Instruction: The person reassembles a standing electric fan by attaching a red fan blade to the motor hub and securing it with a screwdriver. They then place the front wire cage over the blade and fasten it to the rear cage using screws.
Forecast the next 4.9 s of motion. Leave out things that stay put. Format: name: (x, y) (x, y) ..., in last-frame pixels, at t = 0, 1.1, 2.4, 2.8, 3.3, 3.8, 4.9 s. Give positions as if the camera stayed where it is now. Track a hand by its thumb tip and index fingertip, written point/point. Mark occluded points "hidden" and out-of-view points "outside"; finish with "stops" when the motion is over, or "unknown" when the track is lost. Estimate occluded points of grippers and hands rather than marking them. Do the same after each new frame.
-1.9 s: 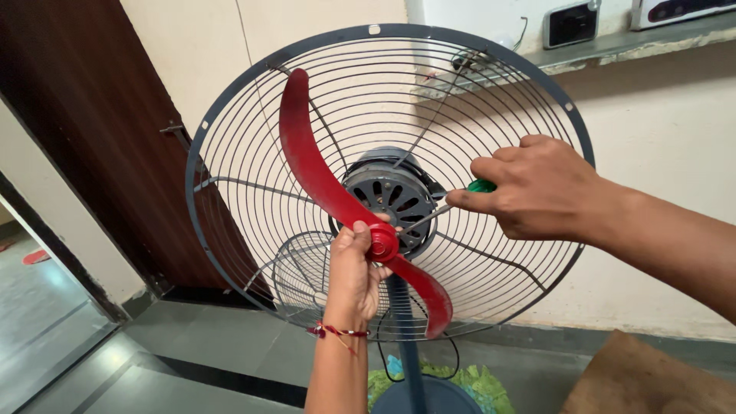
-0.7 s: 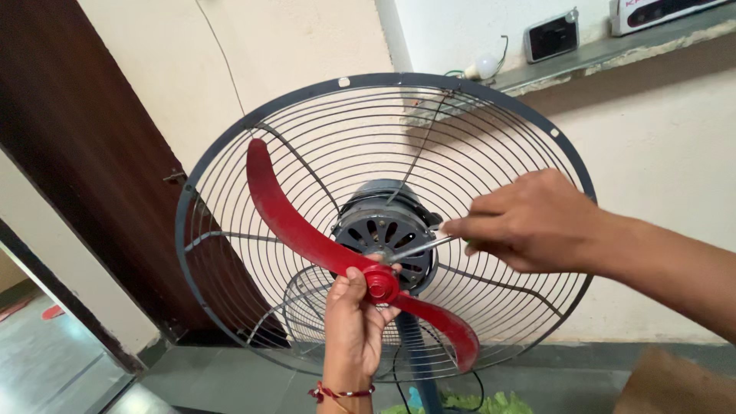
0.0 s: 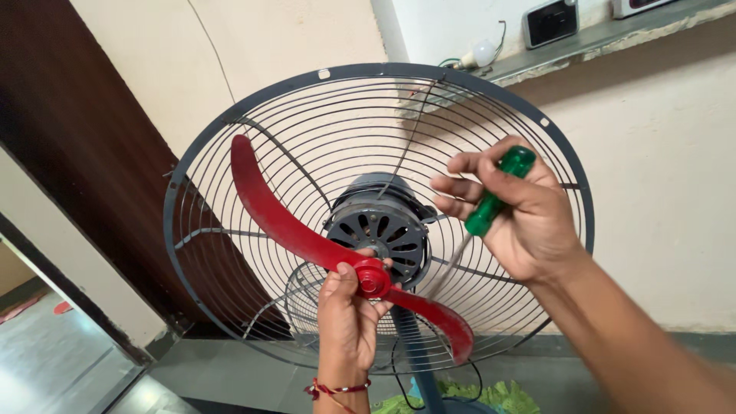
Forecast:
green-handled screwdriver: (480, 221) (451, 211) (441, 219) (460, 210) (456, 209) (438, 209) (444, 207)
right hand: (492, 161)/(491, 164) (519, 126)/(506, 165) (490, 139)/(477, 169) (529, 132)/(512, 164) (522, 129)/(506, 161) (503, 128)/(485, 159) (507, 135)/(493, 160)

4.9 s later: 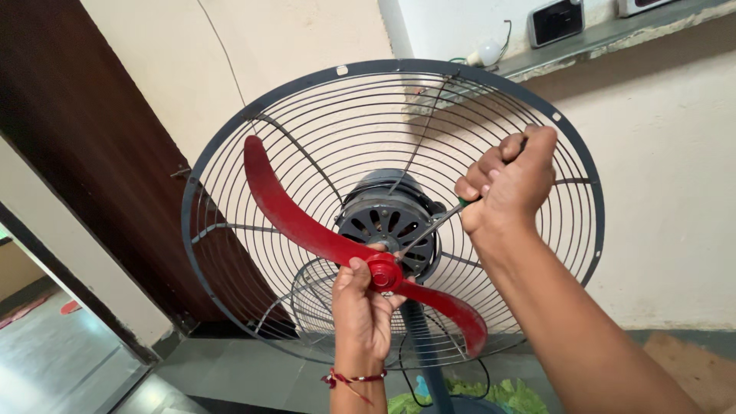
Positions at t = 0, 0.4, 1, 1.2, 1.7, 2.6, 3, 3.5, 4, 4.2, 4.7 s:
red fan blade: (383, 273) (383, 272) (381, 274) (379, 273) (381, 276) (368, 273) (367, 271) (369, 267) (375, 274) stops
green-handled screwdriver: (463, 202) (461, 201) (458, 202) (455, 202) (453, 206) (453, 208) (456, 200) (463, 205) (452, 226) (450, 226) (454, 208)
left hand: (354, 255)/(376, 248) (356, 256)/(376, 248) (353, 257)/(372, 250) (349, 257)/(369, 250) (354, 258)/(376, 252) (396, 264)/(384, 255) (395, 262)/(380, 256) (395, 261)/(381, 252) (344, 249)/(376, 236) (329, 249)/(369, 236) (326, 249)/(366, 253)
right hand: (530, 127)/(515, 153) (522, 123)/(510, 151) (518, 122)/(505, 150) (519, 126)/(504, 153) (510, 118)/(493, 152) (516, 127)/(501, 160) (525, 117)/(487, 150) (474, 212)/(470, 179) (461, 244)/(414, 240) (451, 244)/(420, 234) (462, 215)/(436, 213)

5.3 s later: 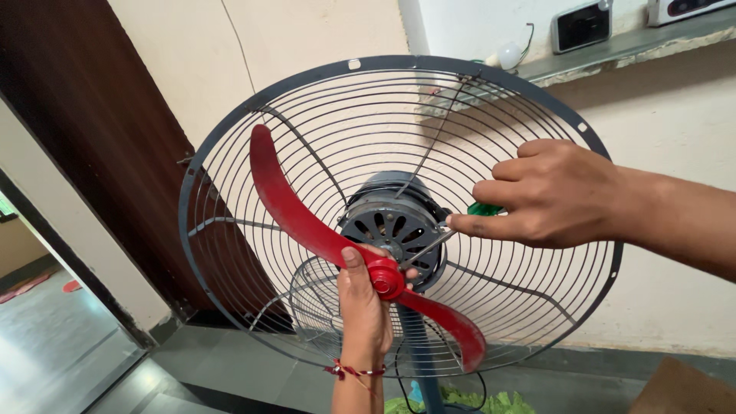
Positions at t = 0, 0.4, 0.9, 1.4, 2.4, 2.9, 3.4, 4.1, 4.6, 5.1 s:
red fan blade: (385, 279) (383, 282) (382, 285) (379, 286) (376, 285) (377, 285) (375, 283) (390, 281) (402, 291) (385, 282)
green-handled screwdriver: (469, 216) (465, 217) (467, 218) (460, 219) (453, 217) (449, 216) (454, 216) (590, 287) (687, 387) (642, 413)
left hand: (341, 251)/(380, 259) (340, 253)/(380, 258) (339, 254)/(376, 262) (335, 255)/(373, 263) (334, 253)/(371, 262) (335, 252)/(374, 259) (334, 251)/(371, 260) (370, 254)/(381, 258) (381, 265)/(385, 265) (354, 269)/(363, 264)
right hand: (485, 219)/(446, 218) (477, 221)/(442, 218) (481, 228)/(450, 220) (477, 226)/(449, 219) (467, 224)/(440, 222) (463, 219)/(434, 219) (466, 231)/(437, 222) (594, 303)/(586, 284) (690, 400)/(677, 370) outside/(632, 401)

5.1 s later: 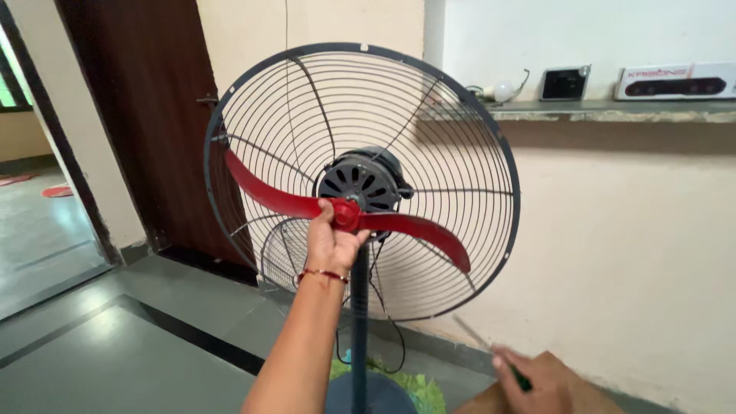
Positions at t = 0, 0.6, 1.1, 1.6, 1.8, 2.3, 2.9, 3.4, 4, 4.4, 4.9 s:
red fan blade: (344, 215) (352, 219) (353, 215) (357, 217) (358, 216) (356, 216) (365, 231) stops
green-handled screwdriver: (500, 359) (487, 368) (478, 373) (480, 369) (479, 369) (482, 373) (532, 356) (551, 385) (545, 373) (542, 363) outside
wooden stool: (569, 393) (569, 393) (569, 393) (569, 393) (569, 393) (569, 393) (569, 393) (569, 393) outside (565, 411) (564, 401)
left hand: (324, 200)/(332, 200) (343, 211)/(343, 205) (345, 204)/(347, 200) (352, 210)/(351, 201) (351, 205)/(353, 201) (350, 206)/(350, 200) (340, 271)/(338, 264) (440, 373)/(436, 347) outside/(479, 379) outside/(477, 378) outside/(463, 396)
right hand: (499, 366)/(497, 352) (468, 357)/(470, 347) (480, 384)/(482, 375) (480, 379)/(482, 369) (478, 380)/(481, 371) (481, 382)/(484, 373) (527, 365)/(535, 358) (547, 404)/(561, 400) (545, 401)/(556, 391) (543, 387)/(564, 379) (575, 394)/(611, 381)

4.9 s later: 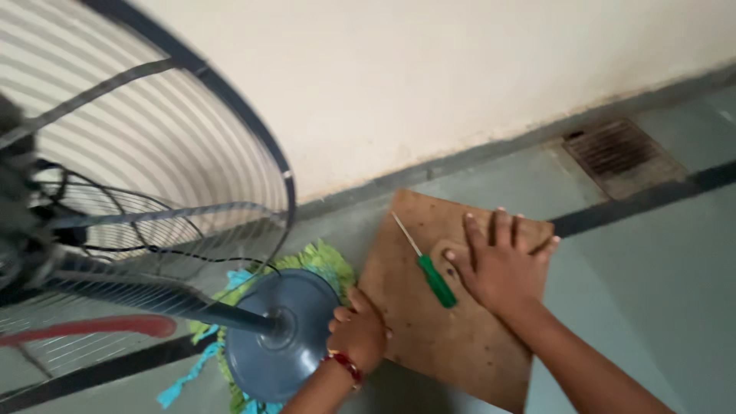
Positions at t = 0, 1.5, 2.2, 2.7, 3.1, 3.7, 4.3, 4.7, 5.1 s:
red fan blade: (46, 334) (46, 334) (46, 334) (46, 334) (46, 334) (46, 334) (46, 334) outside (2, 378)
wooden stool: (454, 293) outside outside hidden hidden hidden hidden hidden hidden
blue standing fan with rear cage: (23, 207) (23, 207) (23, 207) (23, 207) (23, 207) outside outside outside outside
left hand: (391, 334)/(349, 292) outside outside outside unknown
right hand: (450, 252)/(472, 215) (480, 374)/(479, 316) outside outside/(386, 407) outside unknown

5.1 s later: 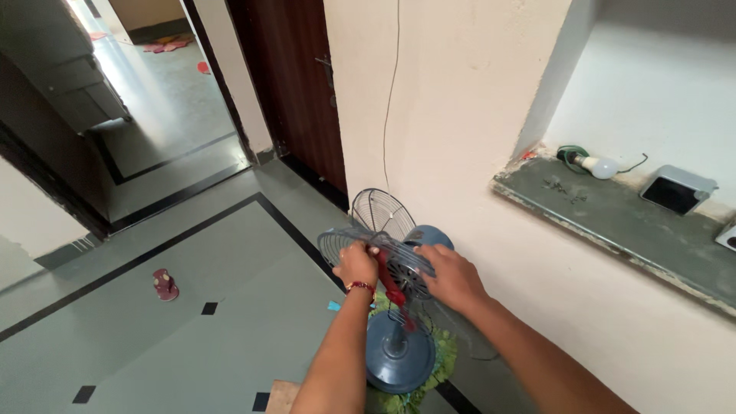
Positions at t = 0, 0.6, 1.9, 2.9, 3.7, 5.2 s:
blue standing fan with rear cage: (420, 256) (423, 256) (419, 253) (413, 266) (403, 271) (436, 245)
left hand: (373, 249)/(370, 249) (359, 249)/(358, 242) (414, 282)/(421, 256) (421, 219)/(396, 224) (416, 237)/(402, 236) (451, 229)/(443, 213)
right hand: (421, 273)/(418, 251) (431, 273)/(424, 250) (463, 312)/(463, 270) (446, 254)/(450, 275) (430, 255)/(421, 264) (454, 229)/(470, 228)

